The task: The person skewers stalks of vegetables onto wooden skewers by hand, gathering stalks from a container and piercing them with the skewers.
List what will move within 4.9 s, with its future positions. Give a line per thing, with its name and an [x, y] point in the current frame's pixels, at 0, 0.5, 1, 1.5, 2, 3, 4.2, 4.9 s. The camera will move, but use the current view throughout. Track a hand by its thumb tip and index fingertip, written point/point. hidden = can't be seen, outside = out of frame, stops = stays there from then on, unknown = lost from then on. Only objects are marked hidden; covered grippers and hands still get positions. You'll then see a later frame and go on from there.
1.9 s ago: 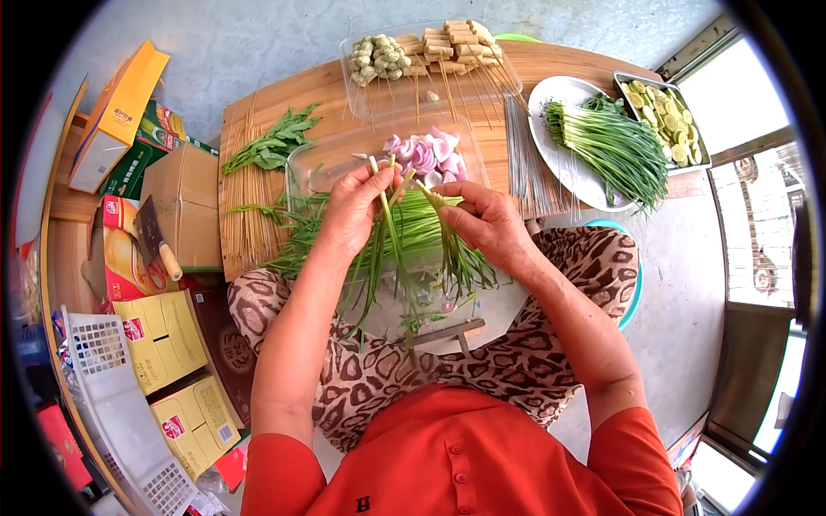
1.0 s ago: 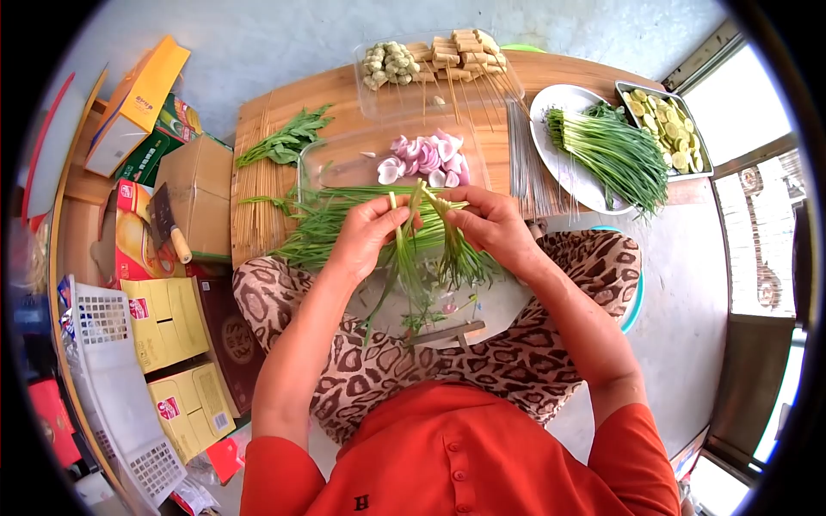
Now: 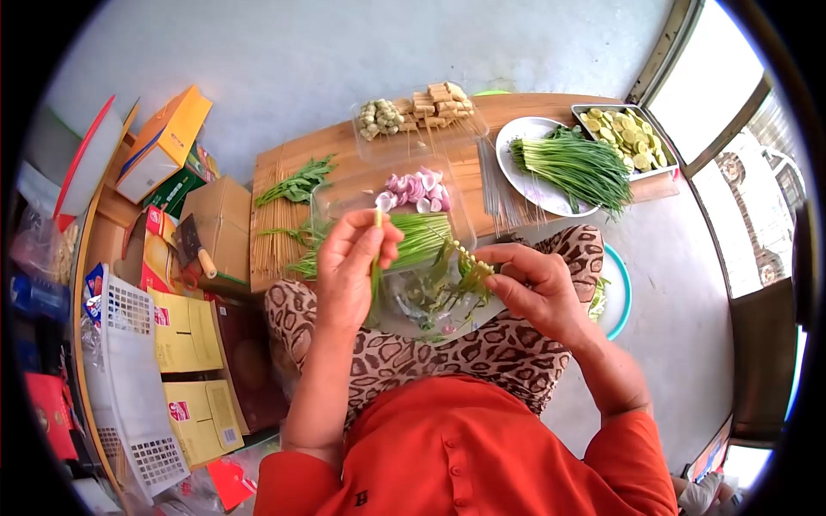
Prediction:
skewer threaded with chive stalks: [465, 268] [421, 274] [405, 277] [403, 276] [402, 279] [412, 268] [416, 279] [479, 259]
few green chive stalks: [376, 268] [380, 267] [368, 270] [358, 273] [354, 276] [388, 269] hidden hidden
left hand: [376, 228]/[383, 216] [373, 235]/[389, 224] [358, 238]/[376, 227] [356, 237]/[373, 229] [358, 241]/[372, 234] [397, 251]/[412, 249] [414, 270]/[431, 268] [415, 238]/[415, 230]
right hand: [492, 280]/[481, 257] [441, 284]/[433, 262] [425, 287]/[418, 266] [422, 286]/[416, 267] [423, 288]/[415, 269] [434, 270]/[425, 259] [440, 281]/[446, 292] [499, 266]/[495, 274]

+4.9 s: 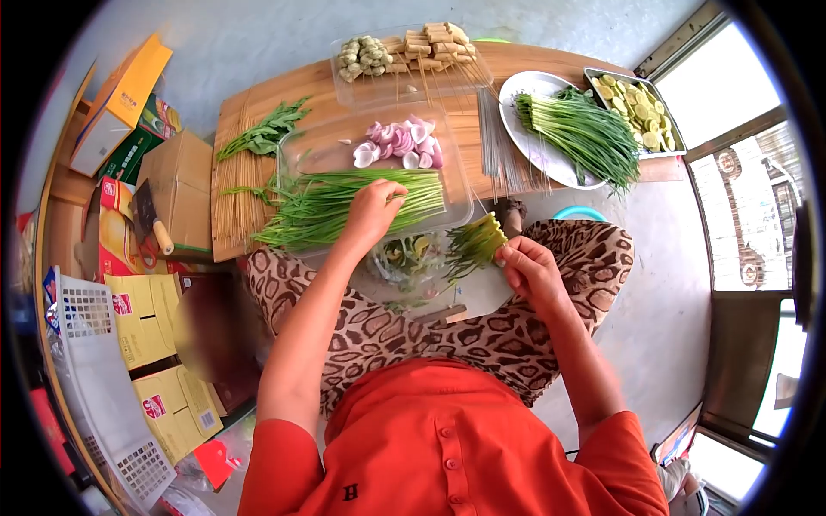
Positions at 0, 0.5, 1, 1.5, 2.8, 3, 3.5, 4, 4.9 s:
skewer threaded with chive stalks: [484, 239] [496, 224] [495, 226] [494, 228] [402, 272] [399, 273] [399, 277] [407, 281] [408, 279]
small bunch of green chive stalks: hidden hidden hidden [382, 113] [349, 278] [349, 278] [349, 280] [337, 284] [352, 281]
left hand: [403, 203]/[404, 192] [417, 192]/[416, 174] [418, 181]/[417, 170] [405, 115]/[400, 109] [341, 220]/[351, 229] [341, 220]/[352, 227] [341, 221]/[356, 227] [346, 228]/[356, 229] [345, 225]/[357, 218]

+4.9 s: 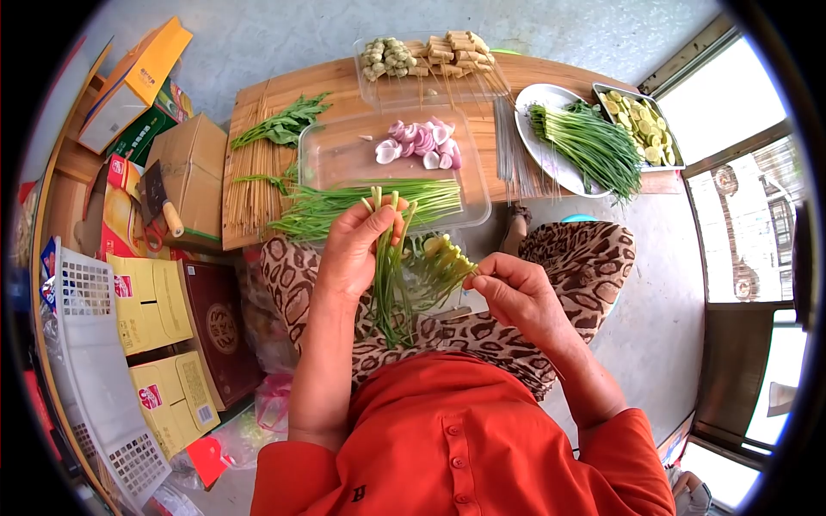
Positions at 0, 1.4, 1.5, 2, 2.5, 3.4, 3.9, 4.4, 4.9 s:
left hand: [386, 208]/[396, 204] [399, 214]/[405, 206] [400, 215]/[404, 209] [422, 233]/[419, 234] [372, 198]/[392, 189] [393, 212]/[397, 206] [392, 212]/[398, 206] [395, 212]/[400, 208] [410, 223]/[412, 218]
right hand: [478, 279]/[471, 288] [475, 279]/[469, 289] [474, 279]/[468, 290] [469, 271]/[462, 282] [486, 264]/[476, 274] [472, 273]/[464, 283] stops

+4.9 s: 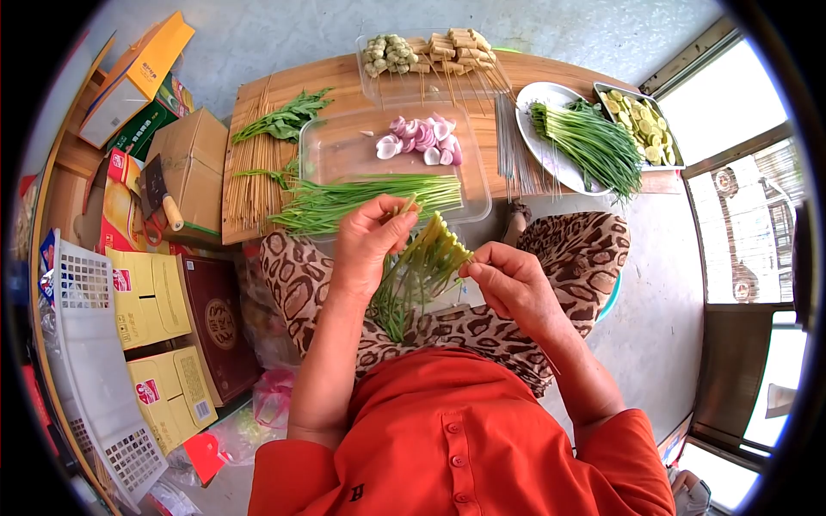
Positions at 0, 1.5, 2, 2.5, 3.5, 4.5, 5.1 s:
small bunch of green chive stalks: [387, 262] [396, 250] [399, 251] [397, 252] [375, 247] [392, 245] [393, 246]
left hand: [411, 216]/[412, 211] [400, 205]/[403, 200] [400, 208]/[406, 204] [398, 208]/[404, 205] [373, 194]/[386, 182] [404, 205]/[414, 195] [408, 208]/[416, 197]

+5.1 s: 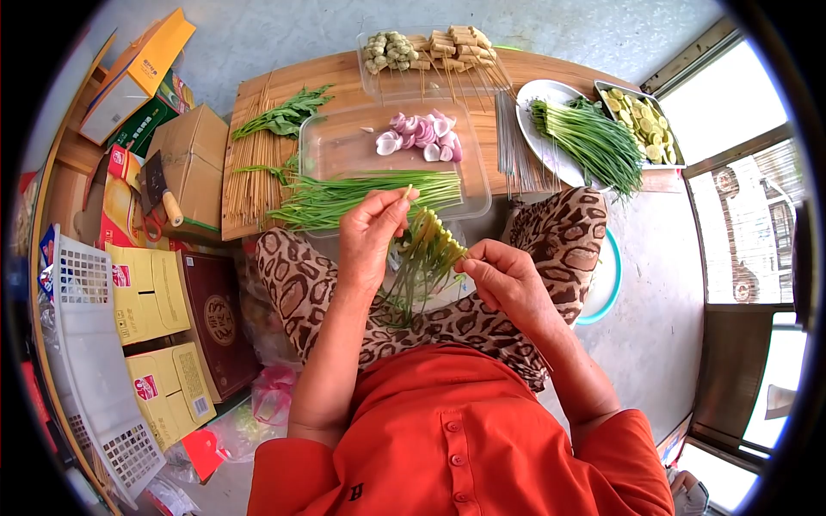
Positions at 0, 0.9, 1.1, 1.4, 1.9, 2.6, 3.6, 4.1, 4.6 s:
skewer threaded with chive stalks: [436, 246] [461, 257] [456, 253] [463, 253] [451, 243] [462, 290] [436, 305] [439, 278] [472, 281]
left hand: [406, 202]/[414, 191] [455, 251]/[464, 234] [446, 225]/[465, 220] [449, 226]/[469, 224] [442, 224]/[461, 226] [464, 298]/[476, 281] [449, 324]/[461, 301] [444, 295]/[442, 273] [475, 298]/[473, 277]
right hand: [468, 262]/[462, 273] [516, 287]/[501, 293] [514, 285]/[507, 280] [497, 271]/[500, 244] [466, 250]/[480, 236] [466, 297]/[476, 280] [456, 314]/[459, 288] [483, 291]/[486, 280] [498, 298]/[501, 291]

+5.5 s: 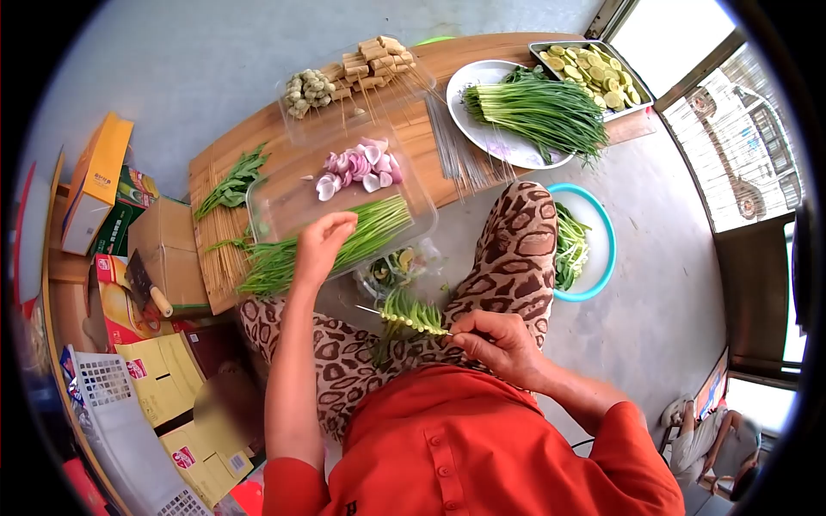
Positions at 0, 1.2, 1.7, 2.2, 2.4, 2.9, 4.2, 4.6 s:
skewer threaded with chive stalks: [413, 319] [428, 298] [371, 289] [355, 295] [355, 296] [356, 301] stops
pair of green chive stalks: hidden [263, 152] [306, 291] [310, 294] [314, 296] [312, 299] [312, 301] hidden
left hand: [351, 227]/[353, 220] [274, 153]/[280, 134] [295, 254]/[304, 243] [303, 260]/[309, 250] [306, 260]/[312, 250] [299, 263]/[308, 254] [301, 267]/[309, 258] unknown
right hand: [458, 341]/[456, 337] [470, 317]/[467, 316] [412, 319]/[410, 319] [402, 322]/[400, 322] [400, 322]/[396, 325] [398, 327]/[392, 325] [402, 327]/[398, 328] [403, 328]/[398, 328]

